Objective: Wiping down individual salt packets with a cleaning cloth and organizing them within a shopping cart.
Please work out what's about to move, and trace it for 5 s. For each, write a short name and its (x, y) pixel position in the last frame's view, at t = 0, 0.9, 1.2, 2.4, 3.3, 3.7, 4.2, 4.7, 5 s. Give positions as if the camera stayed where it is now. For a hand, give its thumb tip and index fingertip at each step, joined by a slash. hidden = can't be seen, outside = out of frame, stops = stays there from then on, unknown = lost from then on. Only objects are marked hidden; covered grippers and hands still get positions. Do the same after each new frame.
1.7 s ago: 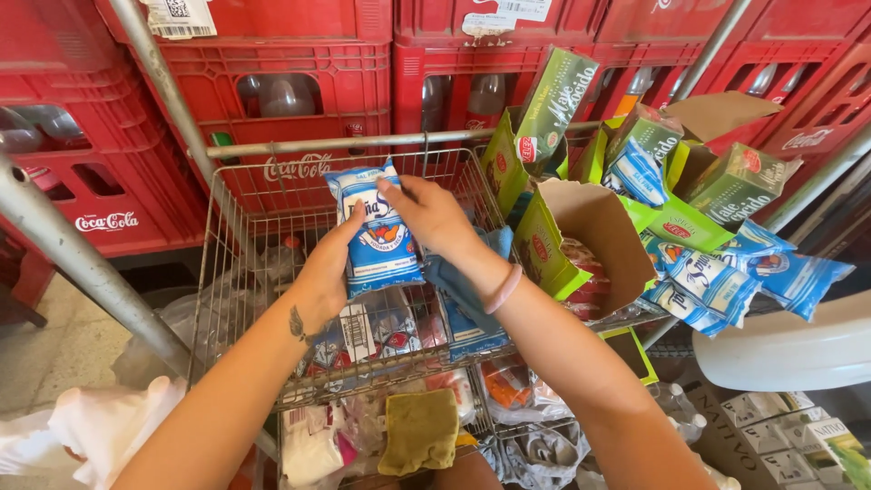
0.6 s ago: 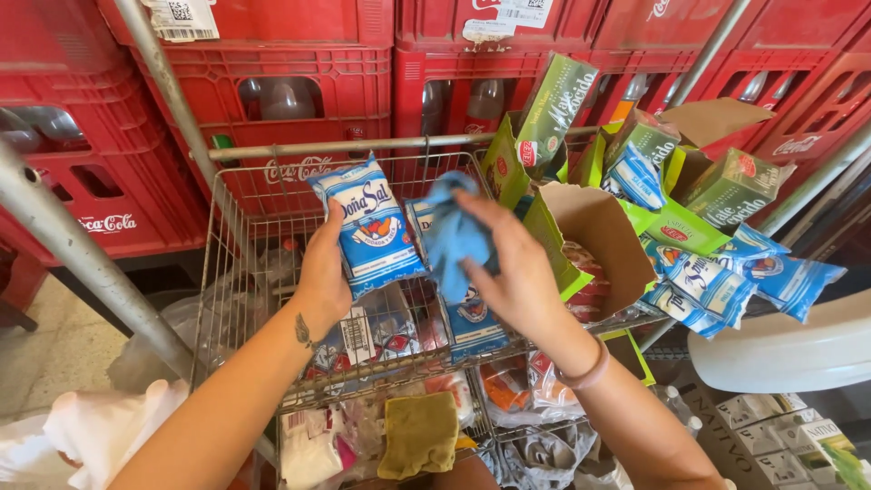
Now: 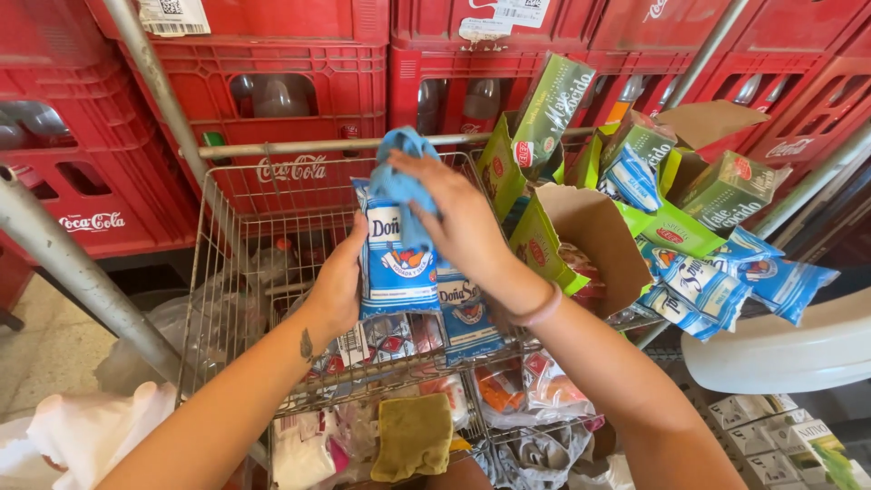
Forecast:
blue and white salt packet: (397, 252) (389, 245) (398, 250) (369, 235) (345, 214) (330, 220) (339, 215) (370, 196) (354, 219)
blue cleaning cloth: (403, 177) (356, 211) (400, 176) (415, 312) (356, 243) (403, 248) (422, 277) (426, 228) (404, 249)
left hand: (365, 213)/(400, 226) (320, 208)/(357, 199) (366, 200)/(409, 227) (334, 200)/(363, 212) (278, 208)/(353, 207) (276, 178)/(326, 180) (292, 185)/(331, 189) (345, 185)/(367, 209) (363, 198)/(364, 227)
right hand: (409, 199)/(390, 161) (363, 242)/(344, 205) (395, 181)/(397, 156) (425, 328)/(397, 324) (354, 281)/(337, 261) (366, 229)/(394, 226) (364, 252)/(374, 241) (410, 232)/(420, 199) (403, 247)/(398, 222)

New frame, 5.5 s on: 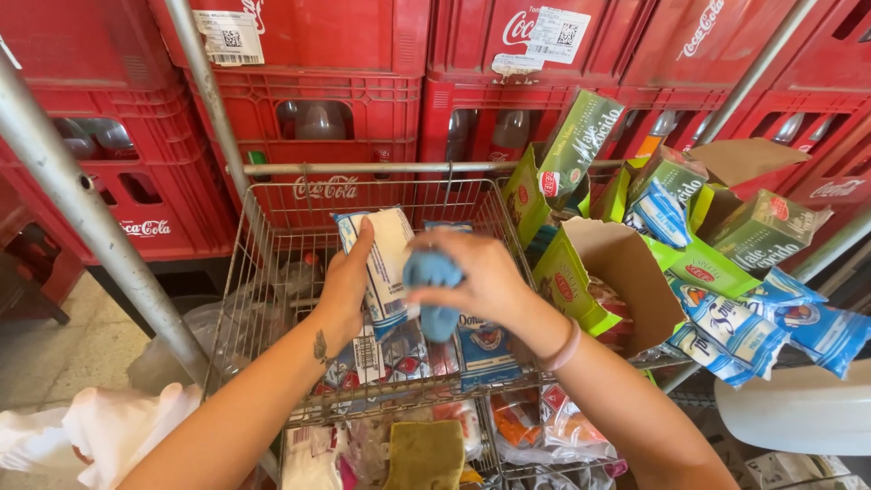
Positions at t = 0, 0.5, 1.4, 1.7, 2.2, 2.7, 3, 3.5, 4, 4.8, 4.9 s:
blue and white salt packet: (382, 265) (359, 245) (400, 275) (358, 241) (411, 291) (393, 279) (342, 244) (393, 280) (361, 240) (371, 252) (377, 250)
blue cleaning cloth: (433, 289) (418, 263) (447, 227) (390, 278) (422, 243) (421, 243) (404, 277) (423, 240) (397, 276) (434, 321) (429, 324)
left hand: (368, 220)/(378, 252) (328, 204)/(360, 219) (368, 218)/(398, 237) (320, 212)/(378, 215) (383, 216)/(433, 229) (367, 229)/(397, 246) (299, 216)/(329, 217) (386, 226)/(404, 234) (337, 214)/(370, 223) (318, 214)/(354, 219) (317, 208)/(365, 222)
right hand: (406, 295)/(412, 249) (416, 272)/(412, 240) (454, 216)/(450, 186) (378, 318)/(360, 292) (413, 240)/(408, 206) (410, 248)/(403, 218) (400, 291)/(384, 277) (415, 243)/(405, 211) (395, 313)/(376, 306) (408, 308)/(412, 243) (399, 294)/(412, 246)

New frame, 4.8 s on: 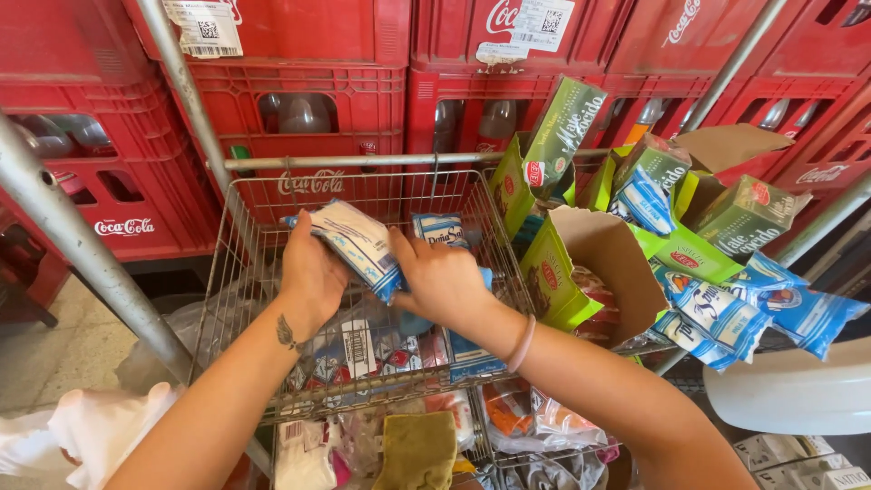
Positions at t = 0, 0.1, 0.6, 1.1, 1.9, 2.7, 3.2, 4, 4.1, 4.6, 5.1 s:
blue and white salt packet: (354, 245) (359, 243) (397, 221) (366, 218) (397, 236) (410, 250) (412, 251) (414, 247) (416, 247) (426, 247) (434, 269)
blue cleaning cloth: (419, 313) (414, 316) (444, 300) (437, 318) (455, 252) (451, 258) (449, 259) (445, 260) (445, 259) (444, 261) (429, 275)
left hand: (297, 207)/(337, 212) (296, 201)/(348, 215) (357, 217)/(356, 242) (328, 200)/(342, 210) (389, 198)/(380, 211) (394, 215)/(389, 230) (399, 225)/(379, 223) (414, 245)/(391, 253) (416, 245)/(393, 248) (419, 241)/(387, 236) (441, 291)/(416, 261)
right hand: (393, 301)/(395, 235) (382, 287)/(395, 238) (404, 220)/(410, 251) (383, 228)/(386, 262) (519, 185)/(487, 187) (505, 189)/(479, 197) (498, 190)/(474, 198) (493, 190)/(471, 198) (492, 191)/(470, 199) (468, 194)/(464, 209) (431, 224)/(427, 232)

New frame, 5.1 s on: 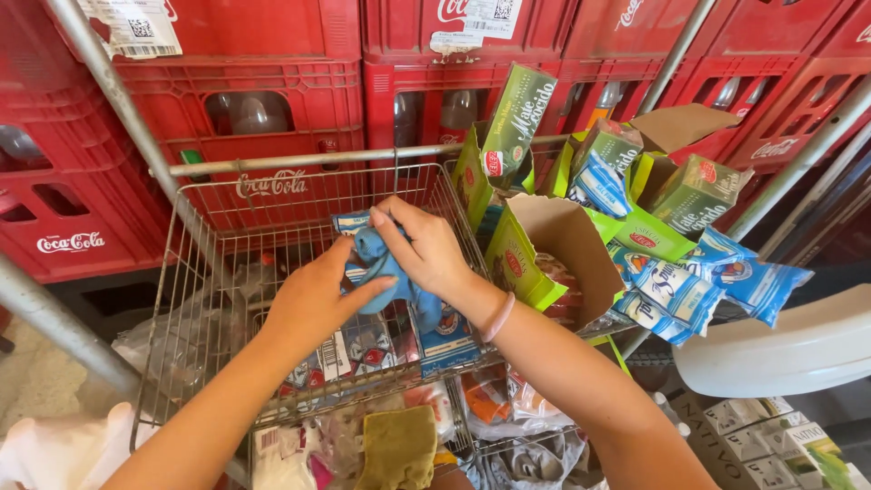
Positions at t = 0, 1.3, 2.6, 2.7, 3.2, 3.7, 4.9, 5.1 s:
blue cleaning cloth: (385, 269) (399, 219) (387, 213) (388, 216) (401, 228) stops
blue and white salt packet: (670, 284) (670, 284) (670, 284) (670, 284) (670, 284) (670, 284) (662, 250) (705, 225)
left hand: (389, 284)/(365, 256) (405, 214)/(371, 197) (400, 252)/(395, 248) (379, 258)/(373, 260) (321, 347)/(309, 335) (332, 346)/(320, 324) (309, 316)/(289, 309) (334, 331)/(311, 324)
right hand: (374, 217)/(372, 225) (367, 241)/(377, 234) (360, 244)/(371, 245) (359, 247)/(370, 248) (419, 324)/(438, 311) (673, 255)/(689, 244) (671, 257)/(694, 262) (721, 242)/(747, 273)

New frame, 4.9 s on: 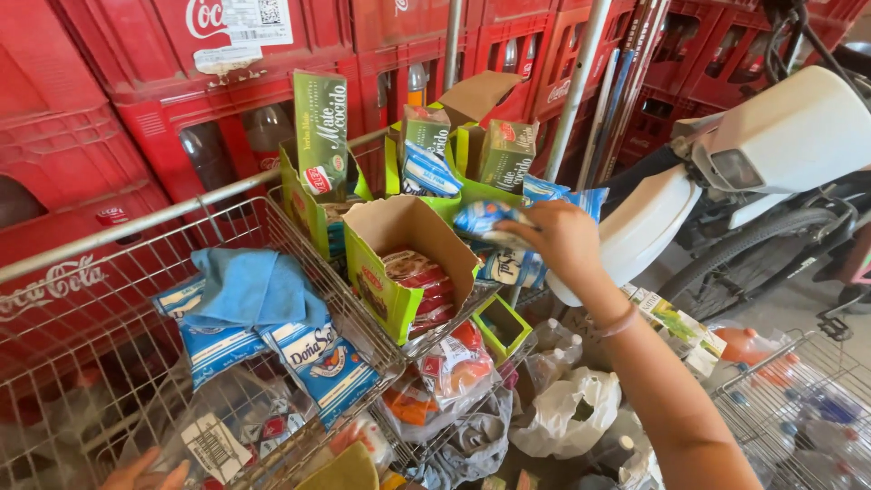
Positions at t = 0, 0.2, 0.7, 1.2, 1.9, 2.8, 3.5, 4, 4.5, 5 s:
blue cleaning cloth: (256, 289) (256, 289) (256, 289) (256, 289) (256, 289) (256, 289) (256, 289) (256, 289) (256, 289) (162, 324)
blue and white salt packet: (493, 222) (513, 194) (243, 333) outside (4, 367) (96, 403) (149, 385) (136, 385) (149, 412) (93, 405)
left hand: (150, 444)/(123, 445) (187, 451)/(158, 451) outside/(156, 462) outside/(58, 456) outside (49, 382)/(74, 395) (120, 401)/(116, 402) (66, 388)/(137, 389) (93, 369)/(157, 387) (12, 393)/(91, 391)
right hand: (501, 228)/(520, 224) (529, 206)/(557, 225) (279, 322)/(308, 343) outside (86, 309)/(138, 347) (59, 367)/(116, 408) (99, 358)/(128, 376) (83, 326)/(113, 305) (108, 324)/(144, 310) (197, 364)/(144, 292)

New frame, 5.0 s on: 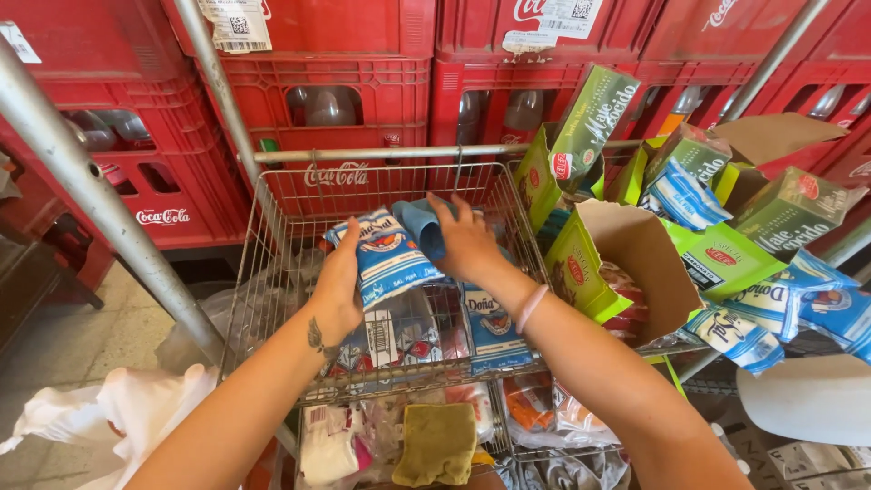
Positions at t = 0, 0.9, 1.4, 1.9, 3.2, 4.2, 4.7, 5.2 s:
blue cleaning cloth: (425, 225) (365, 258) (385, 323) (384, 268) (418, 221) (409, 269) (427, 295) (476, 229)
blue and white salt packet: (382, 255) (322, 229) (362, 268) (403, 302) (438, 293) (408, 260) (392, 233) (430, 282)
left hand: (358, 222)/(381, 246) (282, 204)/(323, 202) (314, 238)/(364, 246) (367, 248)/(408, 260) (412, 213)/(454, 243) (363, 192)/(410, 223) (347, 202)/(404, 228) (410, 226)/(447, 276)
right hand: (436, 264)/(429, 197) (414, 267)/(362, 243) (412, 338)/(386, 320) (423, 273)/(387, 247) (461, 249)/(431, 210) (422, 292)/(396, 259) (426, 311)/(399, 285) (484, 243)/(465, 196)

